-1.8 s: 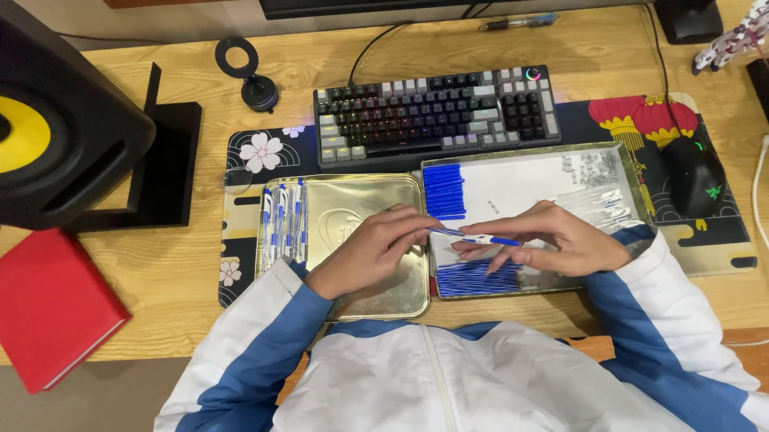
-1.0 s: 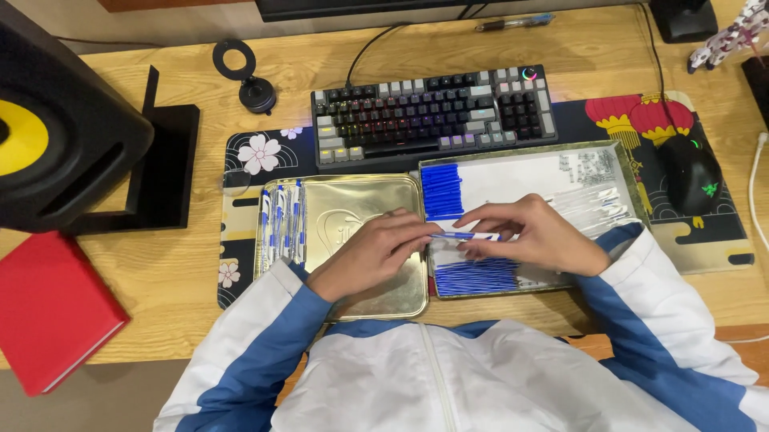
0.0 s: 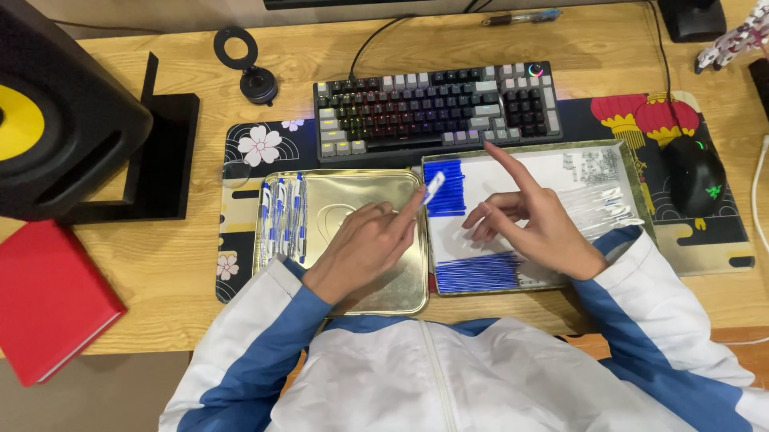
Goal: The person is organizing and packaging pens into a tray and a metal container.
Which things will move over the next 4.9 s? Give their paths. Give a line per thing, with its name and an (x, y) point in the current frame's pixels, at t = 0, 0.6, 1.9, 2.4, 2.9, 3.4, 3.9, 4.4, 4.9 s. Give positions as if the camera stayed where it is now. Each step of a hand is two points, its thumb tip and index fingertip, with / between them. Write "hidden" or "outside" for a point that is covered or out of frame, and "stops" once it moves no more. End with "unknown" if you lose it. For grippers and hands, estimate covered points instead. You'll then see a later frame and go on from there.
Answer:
clear pen with white clip and blue trim: (422, 200) (342, 198) (307, 207) (304, 216) stops
clear pen barrel with white clip: hidden hidden hidden hidden hidden (565, 216) (568, 220) (555, 200) (481, 247)
left hand: (413, 225)/(426, 191) (341, 230)/(337, 192) (321, 225)/(310, 204) (319, 223)/(312, 210) (350, 230)/(347, 226) (394, 238)/(389, 238) (397, 241)/(391, 245) (400, 239)/(396, 244) (410, 242)/(422, 225)
right hand: (484, 212)/(483, 144) (488, 211)/(468, 166) (481, 207)/(460, 205) (481, 210)/(462, 210) (518, 220)/(511, 210) (550, 228)/(539, 212) (546, 219)/(541, 215) (522, 206)/(521, 194) (470, 250)/(452, 242)

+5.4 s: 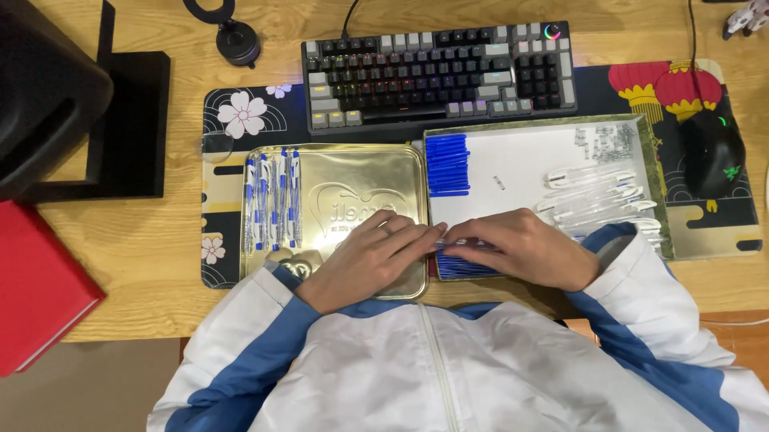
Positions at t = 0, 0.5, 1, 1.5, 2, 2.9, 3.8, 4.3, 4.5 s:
clear pen barrel with white clip: (466, 242) (476, 234) (474, 235) (473, 232) (472, 230) (460, 203) (464, 207) stops
small metal spring: (500, 182) (500, 182) (495, 187) (491, 192) (486, 197) (507, 184) (512, 191) hidden hidden
left hand: (425, 250)/(439, 234) (420, 238)/(435, 221) (420, 237)/(437, 225) (421, 236)/(435, 227) (423, 235)/(437, 224) (412, 224)/(425, 208) (413, 228)/(426, 215) stops
right hand: (454, 251)/(442, 239) (559, 148)/(559, 138) (489, 210)/(477, 199) (496, 198)/(490, 192) (499, 208)/(493, 204) (517, 190)/(507, 185) (520, 188)/(513, 184) (522, 193)/(519, 188) (518, 197)/(517, 191)

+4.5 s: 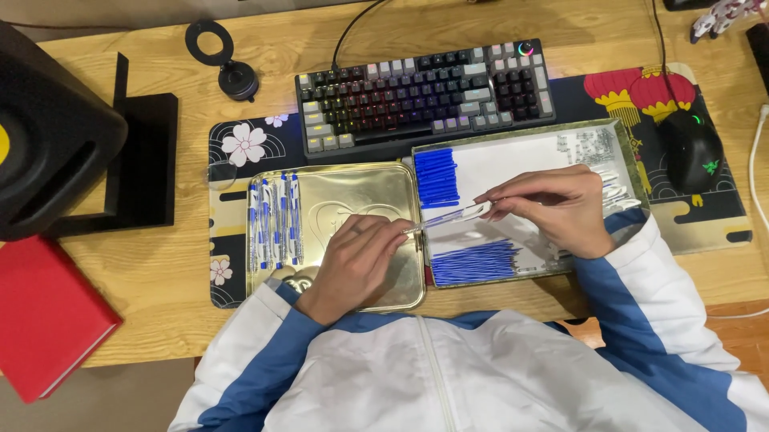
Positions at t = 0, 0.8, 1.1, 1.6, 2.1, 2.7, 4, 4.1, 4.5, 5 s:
clear pen barrel with white clip: (447, 217) (449, 220) (447, 220) (451, 221) (449, 223) (449, 224) (439, 219) (437, 217) stops
thin blue ink refill: hidden hidden hidden hidden hidden (478, 256) (501, 214) (528, 198) (561, 178) (547, 163)
right hand: (496, 203)/(494, 198) (498, 203)/(497, 199) (499, 216)/(497, 210) (485, 225)/(476, 200) (465, 274)/(454, 259) (462, 259)/(456, 258) (490, 212)/(483, 200) (504, 195)/(504, 193) (560, 176)/(535, 186) (536, 176)/(523, 150)

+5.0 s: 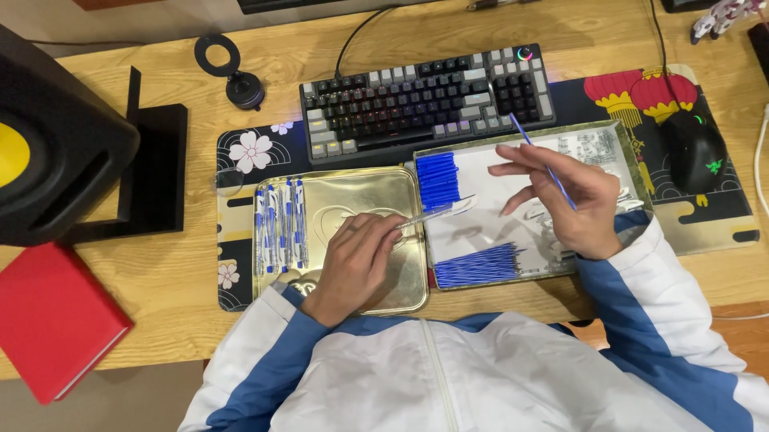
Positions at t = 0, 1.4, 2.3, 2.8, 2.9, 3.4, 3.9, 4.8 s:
blue pen plunger: hidden hidden (456, 206) (460, 219) (461, 221) (465, 231) (470, 217) (494, 195)
right hand: (533, 175)/(519, 149) (524, 175)/(523, 176) (463, 234)/(450, 231) (460, 237)/(452, 231) (463, 235)/(454, 228) (467, 241)/(460, 231) (473, 226)/(471, 218) (498, 195)/(491, 193)

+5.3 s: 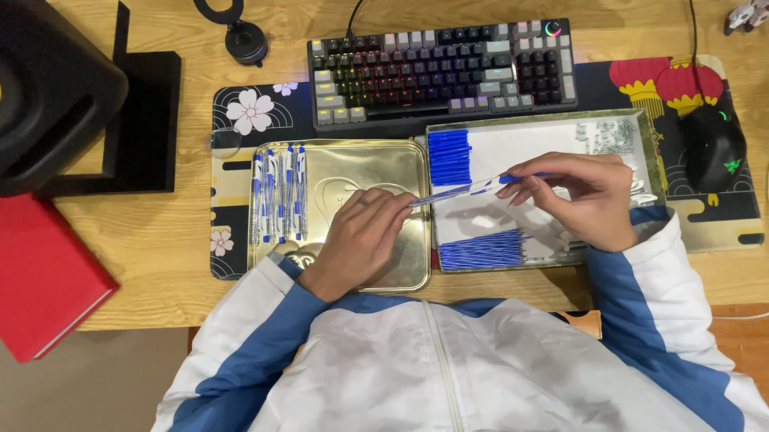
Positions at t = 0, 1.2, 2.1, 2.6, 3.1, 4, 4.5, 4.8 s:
clear pen barrel with white clip: (454, 193) (450, 194) (451, 194) (452, 196) (449, 201) (467, 235) (470, 222) (475, 221)
blue pen plunger: (525, 176) (524, 177) (524, 180) (525, 185) (514, 194) hidden hidden hidden
left hand: (409, 213)/(413, 199) (397, 210)/(410, 197) (394, 208)/(414, 196) (395, 208)/(415, 197) (393, 208)/(413, 202) (410, 226)/(430, 213) (421, 227)/(434, 218) (421, 228)/(435, 217)
right hand: (521, 180)/(512, 172) (519, 183)/(510, 177) (519, 180)/(507, 179) (519, 185)/(507, 183) (512, 199)/(494, 190) (510, 251)/(480, 232) (476, 230)/(458, 221) (475, 227)/(458, 219)

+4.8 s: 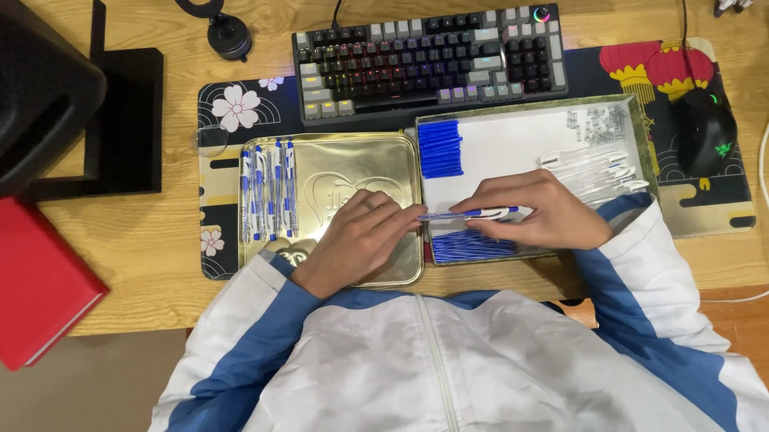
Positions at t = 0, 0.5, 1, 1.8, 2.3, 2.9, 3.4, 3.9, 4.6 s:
clear pen barrel with white clip: (466, 215) (434, 221) (388, 197) (304, 189) stops
clear pen barrel with white clip: (578, 156) (578, 156) (578, 156) (578, 156) (578, 156) hidden hidden (571, 180) (575, 149)
left hand: (412, 224)/(426, 211) (402, 214)/(412, 205) (349, 190)/(353, 188) (306, 184)/(298, 162) (300, 177)/(292, 145) (376, 202)/(383, 182) (369, 199)/(376, 178) (368, 200)/(376, 183) (370, 201)/(380, 188)
right hand: (467, 221)/(449, 214) (469, 246)/(454, 241) (461, 232)/(448, 233) (470, 221)/(454, 224) (472, 214)/(456, 217) (538, 194)/(528, 175) (539, 196)/(530, 191) (545, 186)/(539, 182) (567, 157)/(564, 148)

